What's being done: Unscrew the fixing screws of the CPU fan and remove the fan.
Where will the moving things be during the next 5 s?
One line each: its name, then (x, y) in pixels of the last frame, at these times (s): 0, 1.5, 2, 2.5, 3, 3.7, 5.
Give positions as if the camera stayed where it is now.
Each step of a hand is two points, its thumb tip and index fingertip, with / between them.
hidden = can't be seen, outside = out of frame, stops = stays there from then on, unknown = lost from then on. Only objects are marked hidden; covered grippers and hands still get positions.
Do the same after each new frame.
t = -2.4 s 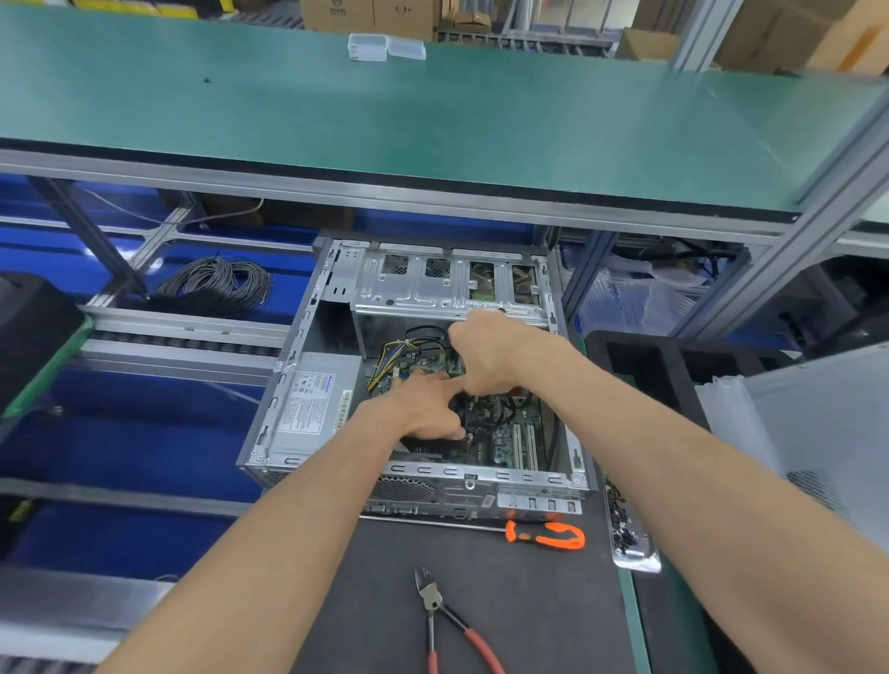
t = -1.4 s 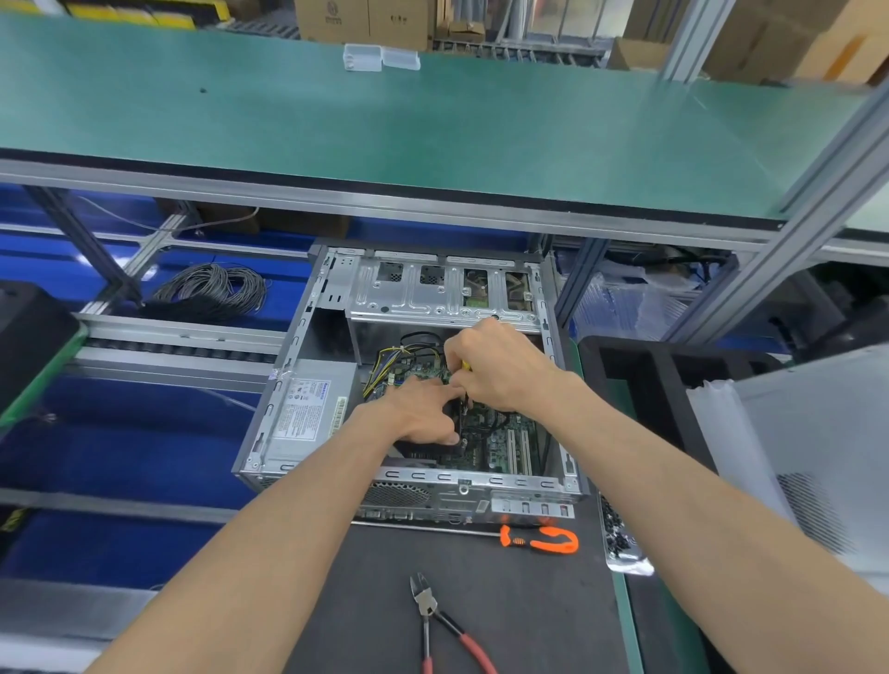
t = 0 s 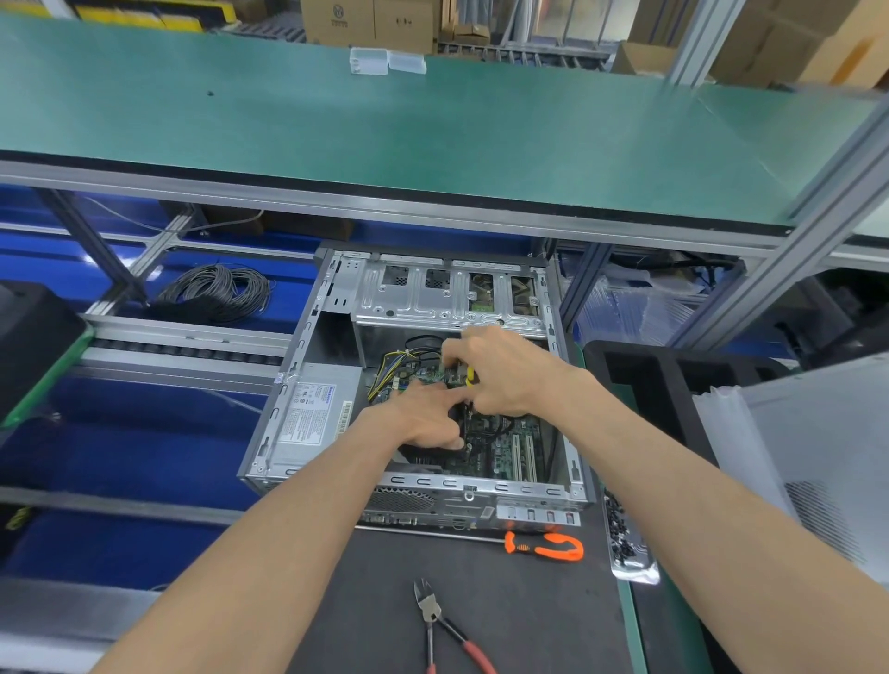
yellow and black screwdriver: (469, 375) (469, 391) (448, 348) (414, 357) (405, 372) hidden (384, 382)
left hand: (456, 440)/(467, 391) (457, 441)/(460, 390) (433, 421)/(407, 383) (387, 416)/(395, 393) (393, 420)/(400, 399) (391, 413)/(410, 401) (389, 423)/(411, 399)
right hand: (469, 381)/(457, 370) (481, 382)/(469, 391) (453, 339)/(451, 337) (416, 355)/(416, 350) (417, 360)/(416, 356) (389, 358)/(391, 354) (384, 376)/(379, 373)

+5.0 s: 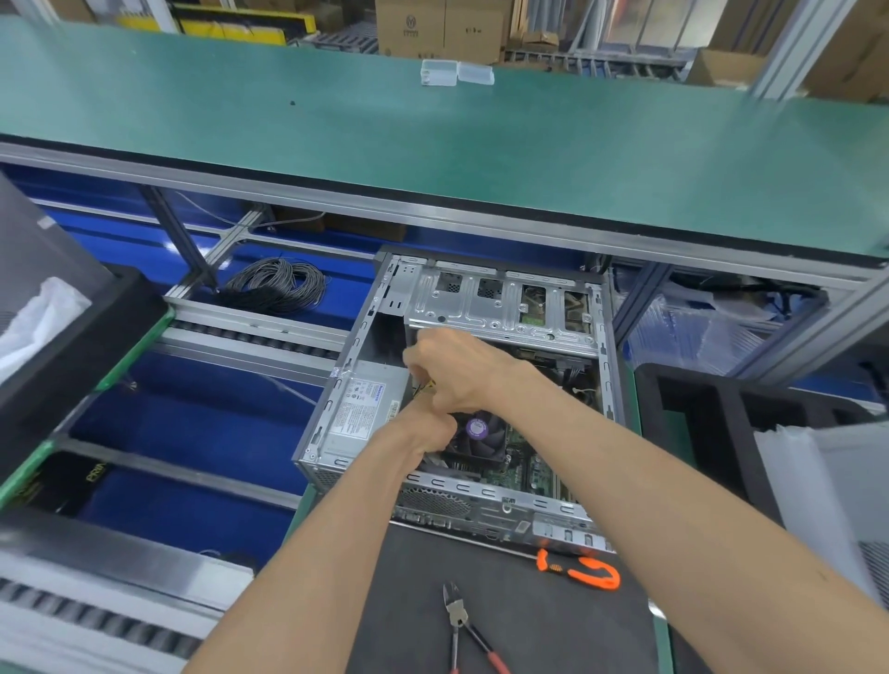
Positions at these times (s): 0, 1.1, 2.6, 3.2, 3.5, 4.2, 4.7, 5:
yellow and black screwdriver: (432, 386) (435, 386) (437, 388) (439, 382) (438, 382) (455, 405) hidden hidden
left hand: (432, 426)/(455, 405) (433, 428)/(447, 395) (430, 439)/(440, 415) (430, 430)/(444, 416) (430, 431)/(439, 411) (431, 401)/(444, 406) (438, 422)/(437, 384) (431, 419)/(434, 390)
right hand: (432, 380)/(428, 377) (445, 372)/(444, 373) (418, 362)/(436, 349) (446, 384)/(431, 375) (442, 364)/(444, 365) (459, 388)/(456, 380) (438, 400)/(437, 390) (414, 396)/(428, 381)

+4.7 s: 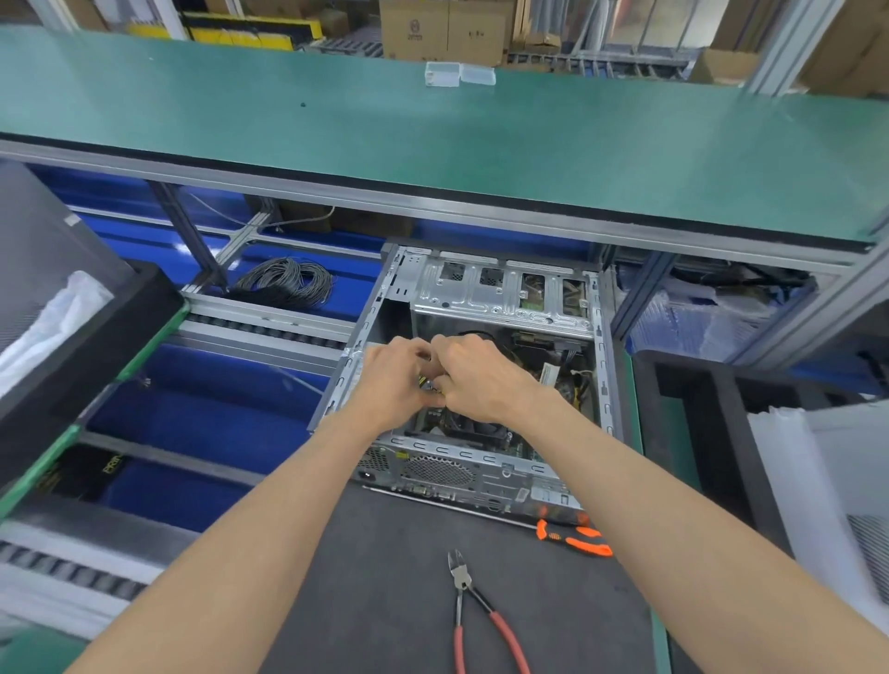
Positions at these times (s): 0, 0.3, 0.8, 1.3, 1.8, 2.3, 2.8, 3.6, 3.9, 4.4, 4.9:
left hand: (442, 397)/(441, 363) (435, 395)/(439, 368) (443, 396)/(439, 386) (440, 398)/(436, 372) (443, 391)/(436, 385) (445, 400)/(441, 391) (445, 400)/(432, 398) (454, 406)/(443, 398) (446, 405)/(439, 394) (440, 404)/(425, 397) (444, 407)/(432, 405)
right hand: (442, 375)/(441, 365) (420, 371)/(433, 359) (431, 361)/(436, 356) (432, 387)/(432, 382) (426, 365)/(433, 351) (423, 371)/(434, 358) (420, 371)/(431, 355) (431, 382)/(443, 365) (436, 386)/(425, 381) (444, 390)/(426, 383) (426, 382)/(431, 373)

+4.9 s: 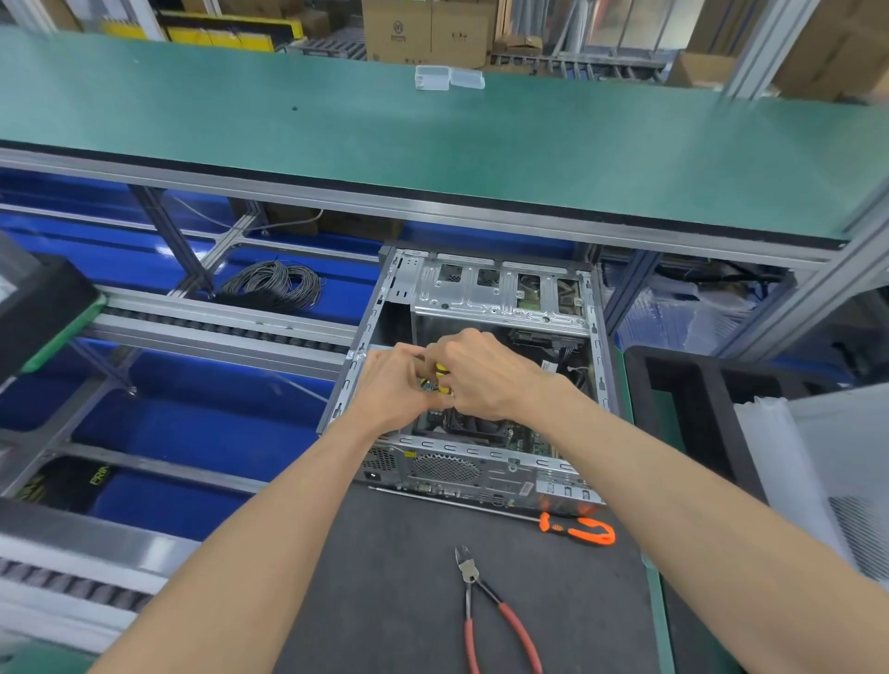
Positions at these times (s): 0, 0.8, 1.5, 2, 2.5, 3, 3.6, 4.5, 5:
yellow and black screwdriver: (442, 378) (438, 366) (443, 384) (449, 381) (448, 371) (450, 392) (459, 387) (537, 389) hidden
left hand: (448, 406)/(439, 404) (452, 394)/(436, 400) (454, 401)/(440, 397) (458, 401)/(446, 397) (460, 401)/(445, 399) (443, 401)/(453, 380) (423, 382)/(453, 375) (487, 448)/(487, 389) (486, 443)/(489, 382)
right hand: (433, 382)/(437, 373) (431, 374)/(447, 363) (434, 382)/(437, 375) (442, 382)/(445, 377) (440, 375)/(447, 379) (450, 379)/(443, 360) (474, 391)/(452, 398) (542, 391)/(540, 387) (514, 396)/(524, 381)

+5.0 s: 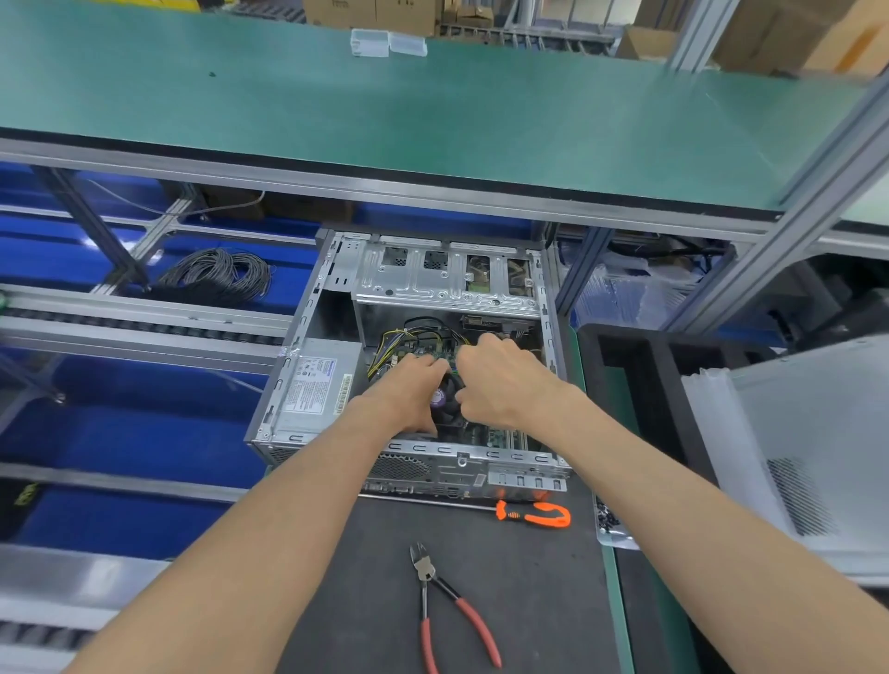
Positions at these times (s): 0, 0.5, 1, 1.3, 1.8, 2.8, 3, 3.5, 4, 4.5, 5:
yellow and black screwdriver: hidden hidden hidden (479, 377) hidden hidden (470, 396) (476, 392) (482, 383) (489, 375) (527, 344)
right hand: (462, 387)/(470, 371) (452, 383)/(458, 373) (463, 382)/(475, 384) (456, 384)/(479, 364) (449, 377)/(473, 359) (466, 378)/(483, 377) (484, 398)/(463, 389) (470, 397)/(465, 371) (460, 387)/(467, 362) (495, 382)/(477, 373) (508, 357)/(513, 342)

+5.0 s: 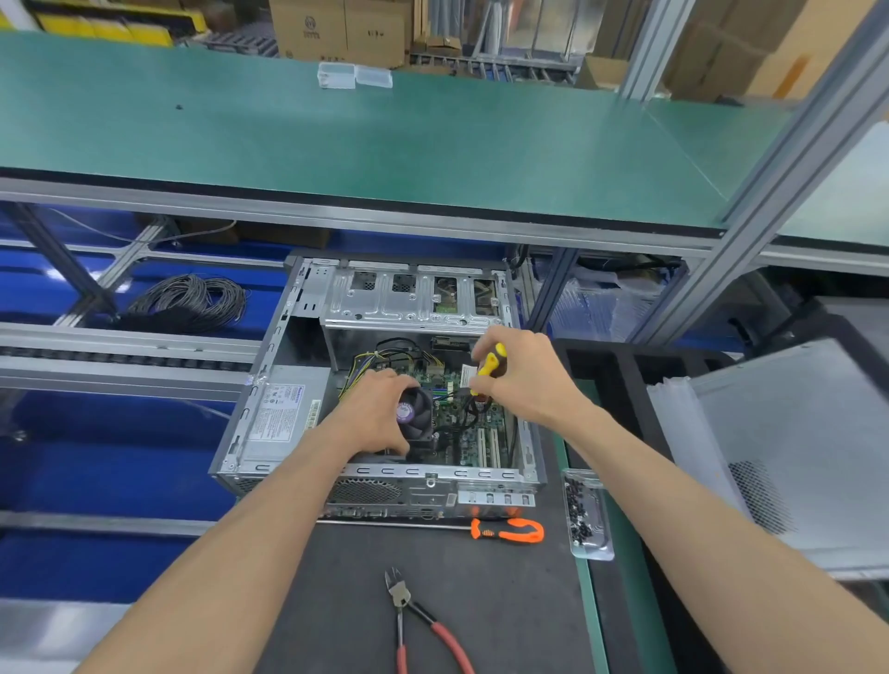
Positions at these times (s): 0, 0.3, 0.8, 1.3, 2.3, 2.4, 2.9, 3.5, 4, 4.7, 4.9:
black CPU fan with purple label: (404, 413) (401, 402) (409, 385) (424, 389) (422, 394) (422, 395) (424, 398) (422, 399) (422, 396) (426, 360) (446, 327)
yellow and black screwdriver: (490, 363) (461, 346) (438, 380) (460, 382) (456, 386) (456, 387) (457, 388) (454, 387) (455, 387) (469, 365) (494, 338)
left hand: (407, 451)/(414, 385) (408, 444)/(411, 370) (410, 431)/(415, 343) (359, 363)/(388, 357) (357, 389)/(373, 371) (356, 389)/(372, 373) (351, 399)/(370, 377) (351, 392)/(366, 377) (359, 371)/(360, 366) (366, 324)/(397, 323) (398, 293)/(424, 291)
right hand: (473, 376)/(477, 361) (451, 351)/(439, 328) (404, 440)/(427, 345) (430, 437)/(436, 363) (427, 440)/(434, 368) (428, 440)/(433, 369) (434, 441)/(434, 373) (433, 442)/(432, 373) (437, 439)/(433, 371) (420, 416)/(435, 339) (434, 390)/(459, 306)

